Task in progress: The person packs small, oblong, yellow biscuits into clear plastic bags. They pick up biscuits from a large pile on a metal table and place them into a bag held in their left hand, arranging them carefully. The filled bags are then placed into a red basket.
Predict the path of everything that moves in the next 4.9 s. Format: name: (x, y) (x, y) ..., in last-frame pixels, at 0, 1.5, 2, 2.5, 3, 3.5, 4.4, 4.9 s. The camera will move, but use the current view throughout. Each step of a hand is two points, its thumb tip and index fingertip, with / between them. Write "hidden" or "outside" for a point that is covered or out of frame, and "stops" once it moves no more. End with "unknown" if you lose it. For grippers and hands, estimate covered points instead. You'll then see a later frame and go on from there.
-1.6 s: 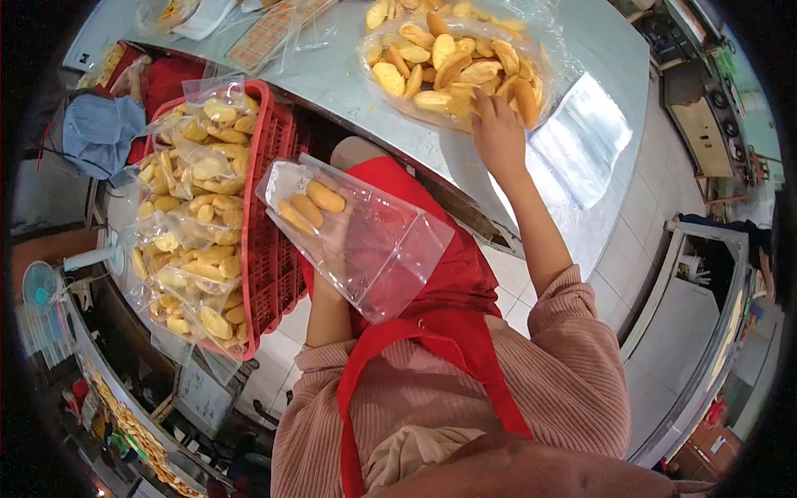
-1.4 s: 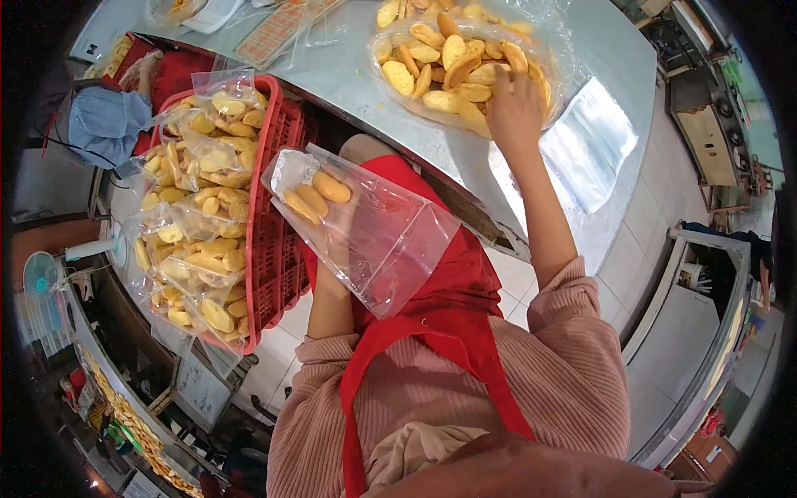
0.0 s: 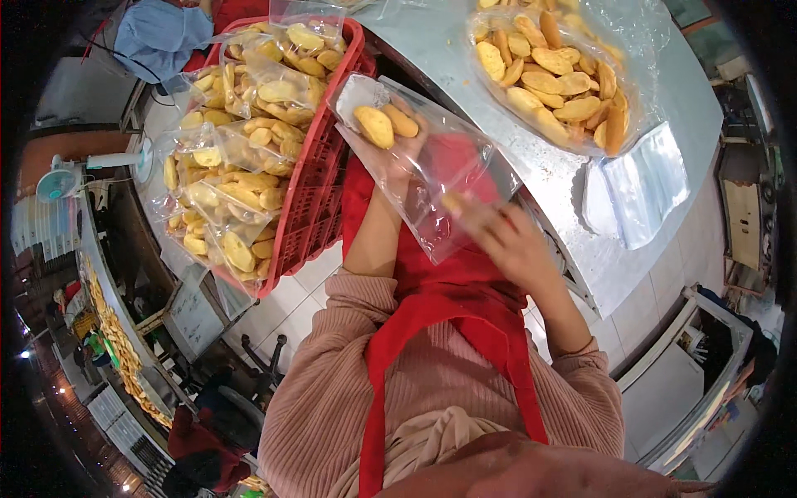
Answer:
clear plastic bag of biscuits: (421, 164) (453, 182) (452, 183) (441, 179) (431, 175) (447, 179) (403, 199) (411, 197)
oblong yellow biscuit: (452, 204) (434, 132) (431, 130) (425, 123) (397, 138) (414, 129) (362, 155) (370, 152)
left hand: (336, 125)/(376, 99) (399, 132)/(434, 111) (395, 131)/(428, 110) (395, 134)/(424, 115) (384, 132)/(408, 110) (389, 131)/(415, 111) (322, 155)/(357, 126) (334, 150)/(365, 124)
right hand: (487, 237)/(462, 207) (427, 158)/(449, 110) (423, 175)/(422, 155) (423, 157)/(427, 130) (443, 193)/(424, 157) (420, 174)/(416, 142) (550, 129)/(554, 119) (564, 110)/(586, 109)

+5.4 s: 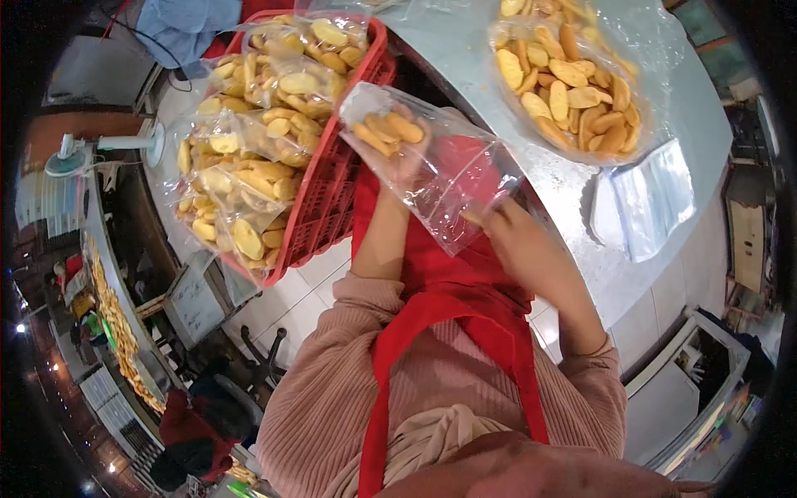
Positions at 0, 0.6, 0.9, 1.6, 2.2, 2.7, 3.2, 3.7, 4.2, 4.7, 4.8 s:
clear plastic bag of biscuits: (427, 164) (465, 185) (470, 204) (460, 209) (437, 204) (422, 208) (421, 197) (415, 195) (418, 190) (412, 175) (411, 178)
oblong yellow biscuit: (473, 217) (450, 171) (444, 162) (419, 168) (384, 178) (378, 190) (378, 186) stops
oblong yellow biscuit: hidden hidden hidden hidden hidden hidden hidden (565, 96) (555, 92) (547, 148) (551, 108)
left hand: (340, 135)/(376, 105) (388, 141)/(401, 113) (426, 165)/(411, 131) (407, 167)/(388, 140) (367, 164)/(356, 150) (356, 177)/(347, 166) (356, 173)/(350, 160) (348, 175)/(344, 163) stops
right hand: (494, 236)/(474, 204) (463, 196)/(470, 153) (452, 183)/(464, 150) (431, 192)/(431, 161) (440, 229)/(426, 201) (529, 82)/(542, 89) (590, 93)/(601, 89) (568, 105)/(581, 101) (547, 97)/(555, 81) (542, 162)/(540, 141) (566, 121)/(568, 102)

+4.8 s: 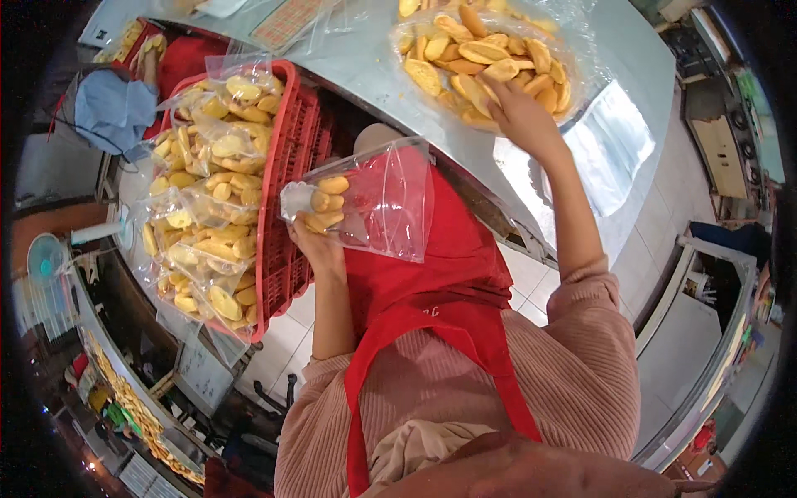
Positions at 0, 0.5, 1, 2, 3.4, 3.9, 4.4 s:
clear plastic bag of biscuits: (361, 202) (359, 201) (380, 207) (411, 228) (398, 234) (371, 225) (376, 221)
oblong yellow biscuit: (326, 219) (326, 221) (342, 210) hidden hidden hidden hidden
oblong yellow biscuit: hidden (500, 72) (429, 179) (375, 207) (335, 234) (310, 244) (315, 241)
left hand: (301, 211)/(297, 201) (293, 217)/(298, 202) (315, 204)/(298, 199) (356, 216)/(325, 199) (333, 226)/(323, 218) (304, 234)/(295, 228) (311, 229)/(300, 222)
right hand: (491, 103)/(489, 83) (512, 85)/(509, 82) (456, 192)/(439, 173) (396, 217)/(387, 197) (378, 246)/(361, 229) (493, 112)/(502, 102) (492, 77)/(505, 70)

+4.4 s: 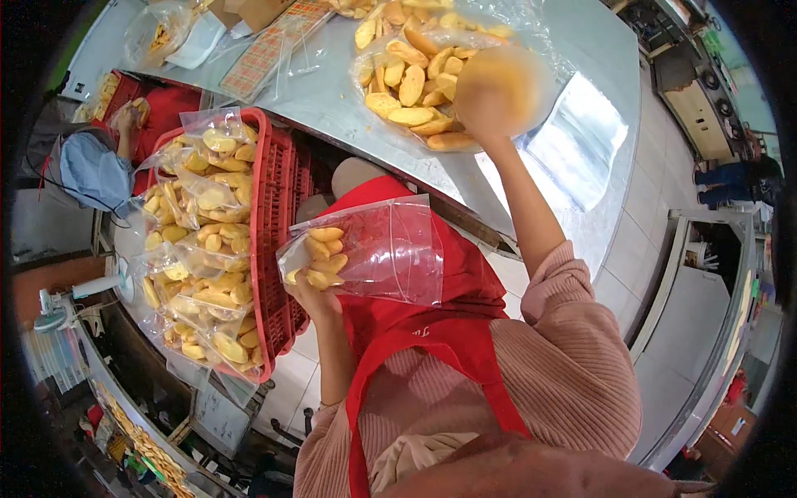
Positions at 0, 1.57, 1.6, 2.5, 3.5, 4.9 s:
clear plastic bag of biscuits: (364, 251) (352, 241) (353, 241) (399, 255) (407, 261) (387, 268)
oblong yellow biscuit: (308, 278) (301, 279) (301, 279) (347, 265) (357, 270) (339, 281)
oblong yellow biscuit: hidden (463, 123) (463, 124) (382, 253) (358, 260) (358, 267)
left hand: (302, 268)/(291, 261) (293, 269)/(288, 267) (292, 268)/(288, 266) (347, 255)/(319, 243) (348, 256)/(333, 243) (340, 269)/(307, 254)
right hand: (455, 94)/(468, 84) (459, 134)/(457, 120) (460, 135)/(458, 120) (403, 259)/(383, 242) (382, 267)/(364, 248) (374, 275)/(356, 245)

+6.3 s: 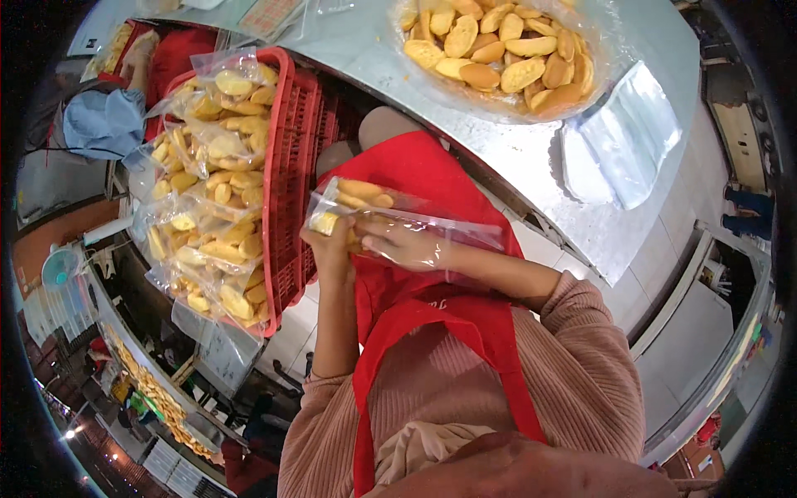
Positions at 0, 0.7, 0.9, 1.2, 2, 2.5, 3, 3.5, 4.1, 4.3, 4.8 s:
clear plastic bag of biscuits: (401, 234) (383, 222) (378, 225) (387, 213) (408, 223) (415, 227) (412, 238) (402, 250) (403, 249) (373, 238) (382, 233)
oblong yellow biscuit: hidden hidden (443, 39) (444, 28) (387, 227) (374, 210) (367, 226) (356, 211) (355, 210) (309, 213) (317, 215)
left hand: (345, 216)/(320, 214) (312, 229)/(306, 219) (310, 232)/(300, 227) (323, 219)/(304, 220) (368, 226)/(325, 215) (371, 231)/(340, 220) (356, 235)/(320, 220) (350, 237)/(326, 222) (340, 236)/(319, 228) (304, 234)/(296, 222) (310, 236)/(298, 230)
right hand: (368, 244)/(356, 228) (450, 50)/(452, 23) (512, 48)/(523, 25) (445, 62)/(450, 44) (405, 239)/(389, 211) (390, 219)/(376, 199) (385, 228)/(365, 220) (369, 256)/(352, 236) (368, 263)/(348, 243) (419, 271)/(392, 258) (490, 55)/(508, 45)

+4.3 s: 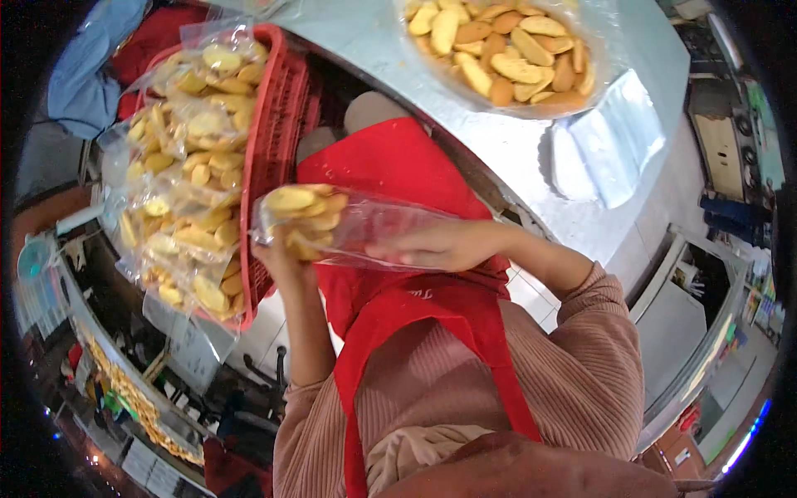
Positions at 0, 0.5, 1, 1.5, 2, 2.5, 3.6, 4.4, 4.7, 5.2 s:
clear plastic bag of biscuits: (355, 227) (364, 222) (358, 212) (364, 206) (396, 235) (405, 240) (406, 252) (409, 248) (402, 249) (399, 245)
oblong yellow biscuit: (289, 199) (296, 201) (290, 194) (301, 188) (354, 184) (362, 187) (373, 198) (368, 202) (349, 201) (350, 203)
oblong yellow biscuit: hidden hidden (508, 40) (430, 216) (380, 223) (369, 216) (359, 222) (360, 231) (339, 232) (340, 228)
left hand: (284, 221)/(275, 208) (289, 223)/(276, 217) (281, 216)/(270, 213) (289, 210)/(284, 203) (351, 217)/(320, 192) (351, 214)/(329, 192) (352, 229)/(338, 202) (341, 225)/(329, 202) (336, 219)/(322, 212) (336, 219)/(322, 208)
right hand: (409, 261)/(379, 247) (488, 50)/(506, 42) (527, 41)/(518, 30) (439, 222)/(414, 204) (380, 227)/(380, 200) (376, 230)/(369, 201) (384, 218)/(363, 216) (386, 240)/(369, 227) (362, 247)/(346, 224) (365, 249)/(355, 228)

